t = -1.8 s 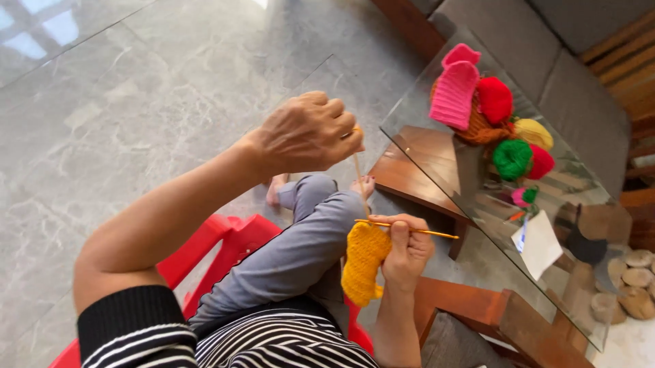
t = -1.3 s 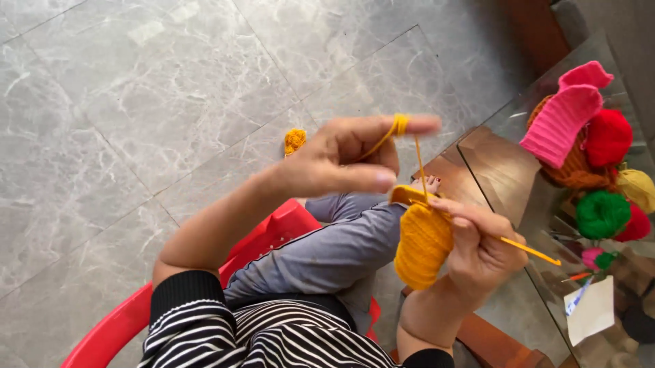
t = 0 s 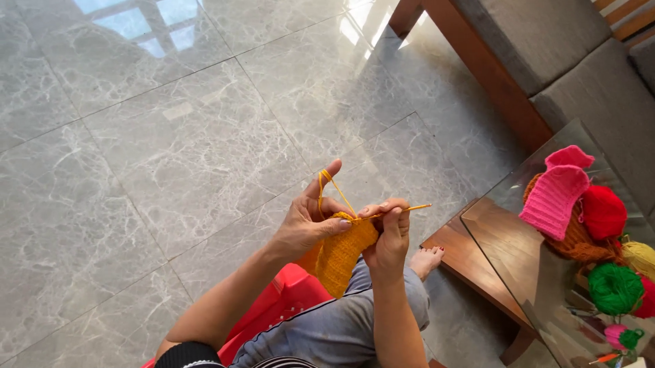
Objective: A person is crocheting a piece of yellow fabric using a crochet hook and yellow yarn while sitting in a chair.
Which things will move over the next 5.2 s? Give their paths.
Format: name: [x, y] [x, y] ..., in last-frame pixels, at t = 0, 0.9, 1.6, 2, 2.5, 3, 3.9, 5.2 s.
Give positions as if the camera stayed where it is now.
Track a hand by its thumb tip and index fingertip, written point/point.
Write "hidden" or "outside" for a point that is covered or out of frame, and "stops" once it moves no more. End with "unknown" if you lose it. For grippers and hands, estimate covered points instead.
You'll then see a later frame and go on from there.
yellow crocheted fabric: [341, 250] [341, 232] [335, 247] [338, 251] [347, 224] [335, 241] [338, 231] [327, 247]
orange crochet hook: [391, 213] [396, 224] [399, 234] [396, 220] [376, 251] [397, 240] [372, 251] [398, 243]
left hand: [350, 227]/[335, 163] [344, 216]/[334, 167] [342, 217]/[333, 173] [349, 223]/[348, 181] [355, 230]/[342, 177] [345, 220]/[341, 179] [354, 227]/[346, 182] [346, 223]/[345, 188]
right hand: [401, 210]/[388, 211] [385, 220]/[376, 218] [394, 233]/[381, 227] [406, 220]/[390, 220] [360, 227]/[360, 224] [391, 234]/[382, 230] [356, 229]/[357, 227] [396, 241]/[389, 234]

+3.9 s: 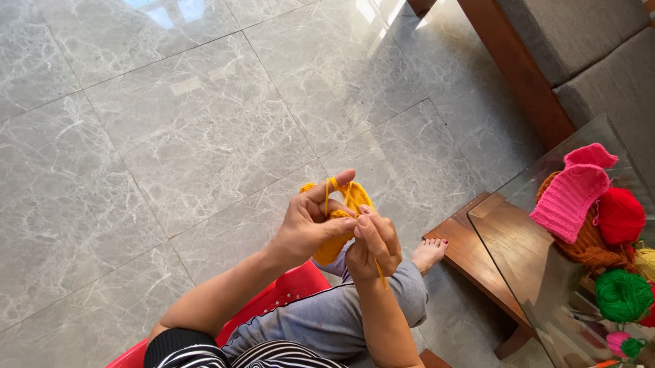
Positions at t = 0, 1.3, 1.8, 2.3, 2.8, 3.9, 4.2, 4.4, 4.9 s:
yellow crocheted fabric: [338, 225] [326, 241] [324, 240] [311, 242] [309, 244] [315, 242] [318, 250] [307, 240] [327, 250]
orange crochet hook: [372, 248] [401, 241] [384, 252] [398, 249] [396, 246] [396, 248] [388, 255] [390, 248] [393, 245]
left hand: [356, 222]/[350, 173] [348, 217]/[348, 180] [342, 210]/[342, 178] [338, 227]/[351, 192] [335, 226]/[346, 199] [349, 229]/[353, 184] [332, 222]/[350, 191] [334, 221]/[346, 192] [357, 233]/[359, 189]
right hand: [357, 224]/[358, 223] [399, 240]/[392, 231] [378, 250]/[377, 239] [391, 246]/[383, 238] [382, 238]/[378, 235] [384, 246]/[378, 233] [375, 257]/[372, 243] [384, 250]/[377, 239] [381, 240]/[373, 230]

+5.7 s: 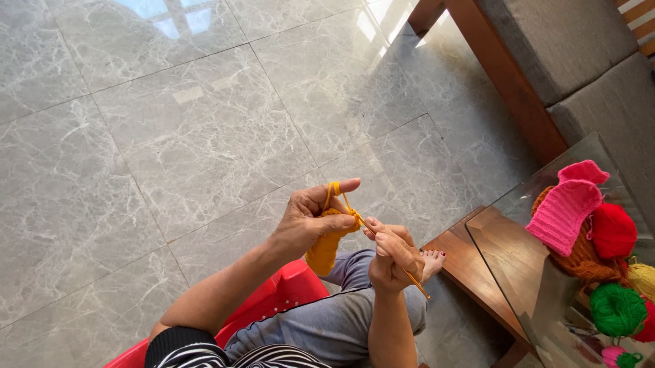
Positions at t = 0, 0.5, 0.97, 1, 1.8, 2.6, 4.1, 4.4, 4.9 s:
yellow crocheted fabric: [326, 245] [318, 243] [317, 257] [316, 257] [353, 249] [349, 253] [341, 261] [336, 253] [327, 258]
orange crochet hook: [390, 252] [399, 249] [392, 259] [394, 258] [398, 220] [396, 228] [399, 232] [406, 239] [406, 252]
left hand: [353, 222]/[354, 184] [349, 226]/[355, 187] [335, 224]/[355, 200] [334, 223]/[354, 200] [357, 214]/[360, 197] [364, 231]/[340, 162] [358, 233]/[338, 164] [358, 235]/[338, 158] [347, 228]/[355, 175]
right hand: [377, 248]/[375, 240] [393, 249]/[386, 239] [381, 259]/[377, 249] [383, 260]/[378, 249] [404, 219]/[391, 218] [397, 225]/[388, 220] [403, 232]/[389, 226] [412, 242]/[400, 234] [406, 252]/[397, 244]

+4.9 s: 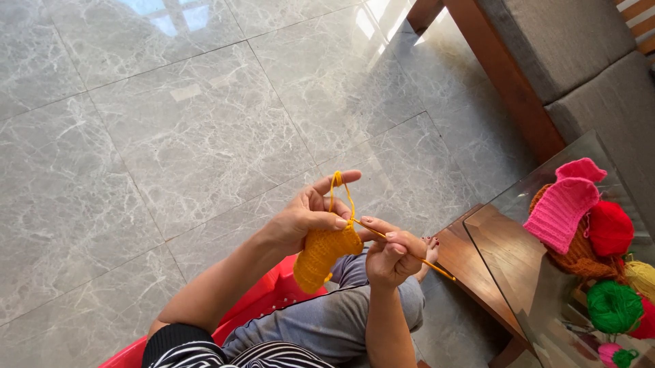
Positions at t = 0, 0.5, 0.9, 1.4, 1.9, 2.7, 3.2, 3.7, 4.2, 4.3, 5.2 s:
yellow crocheted fabric: [324, 256] [321, 256] [340, 249] [345, 240] [340, 250] [349, 239] [305, 343] outside outside outside outside
orange crochet hook: [404, 249] [403, 232] [397, 222] [388, 248] [407, 222] [375, 270] [375, 351] outside outside outside outside
left hand: [345, 225]/[354, 172] [338, 224]/[357, 189] [357, 235]/[343, 159] [358, 227]/[345, 174] [353, 225]/[350, 171] [347, 228]/[345, 179] [332, 335]/[369, 243] outside/[345, 339] outside/[366, 358] outside/[364, 356] outside
right hand: [404, 250]/[395, 241] [415, 236]/[400, 232] [406, 223]/[391, 217] [383, 232]/[380, 227] [419, 222]/[406, 220] [360, 258]/[364, 248] [376, 347]/[372, 349] outside outside outside outside

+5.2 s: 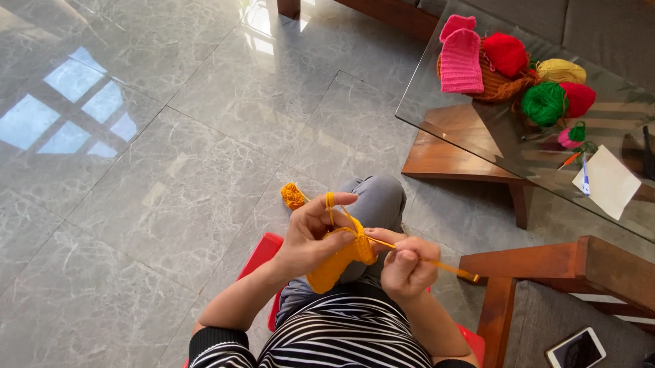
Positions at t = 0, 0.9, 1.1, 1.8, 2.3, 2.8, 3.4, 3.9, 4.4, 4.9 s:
yellow crocheted fabric: [338, 262] [333, 266] [332, 260] [322, 265] [329, 269] [325, 265] [321, 268] [316, 267] [324, 265] [359, 268]
orange crochet hook: [420, 258] [386, 258] [400, 259] [418, 267] [413, 241] [403, 263] [402, 260] [399, 266] [404, 232] [415, 234]
left hand: [355, 237]/[355, 191] [363, 246]/[355, 182] [355, 243]/[353, 184] [346, 245]/[366, 222] [353, 248]/[372, 214] [345, 245]/[366, 207] [337, 245]/[365, 214] [334, 240]/[361, 214] [352, 242]/[362, 209] [362, 234]/[366, 222]
right hand: [414, 257]/[403, 254] [364, 247]/[362, 238] [385, 251]/[377, 240] [410, 267]/[402, 257] [417, 243]/[403, 241] [393, 270]/[384, 258] [394, 266]/[382, 256] [387, 273]/[377, 262] [403, 229]/[391, 235] [405, 227]/[391, 231]

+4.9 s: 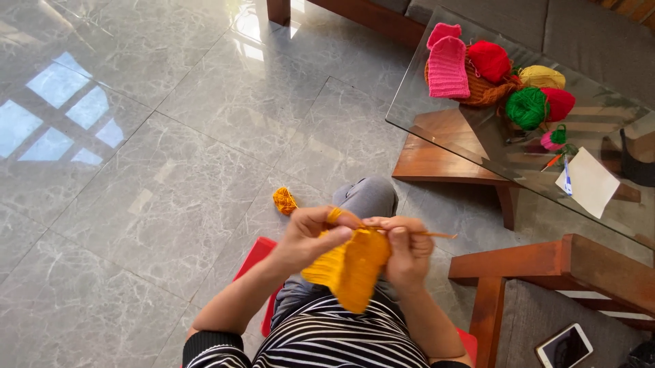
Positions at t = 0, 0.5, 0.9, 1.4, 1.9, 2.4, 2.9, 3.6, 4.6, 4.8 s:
yellow crocheted fabric: [353, 266] [436, 297] [363, 263] [357, 259] [351, 257] [354, 254] [349, 255] stops
orange crochet hook: [407, 232] [459, 274] [406, 235] [393, 237] [410, 225] [412, 242] [382, 257] [407, 250] [412, 247] [421, 255]
left hand: [356, 232]/[360, 221] [353, 266]/[345, 281] [364, 238]/[345, 176] [365, 243]/[358, 186] [357, 234]/[355, 190] [356, 229]/[353, 196] [348, 236]/[350, 198] [357, 229]/[354, 213] [360, 241]/[345, 175] [359, 239]/[342, 173]
right hand: [397, 226]/[384, 229] [433, 275]/[421, 273] [391, 232]/[382, 230] [395, 238]/[391, 232] [419, 226]/[404, 226] [400, 235]/[390, 236] [365, 252]/[363, 245] [401, 249]/[389, 240] [411, 245]/[395, 239] [417, 253]/[405, 247]

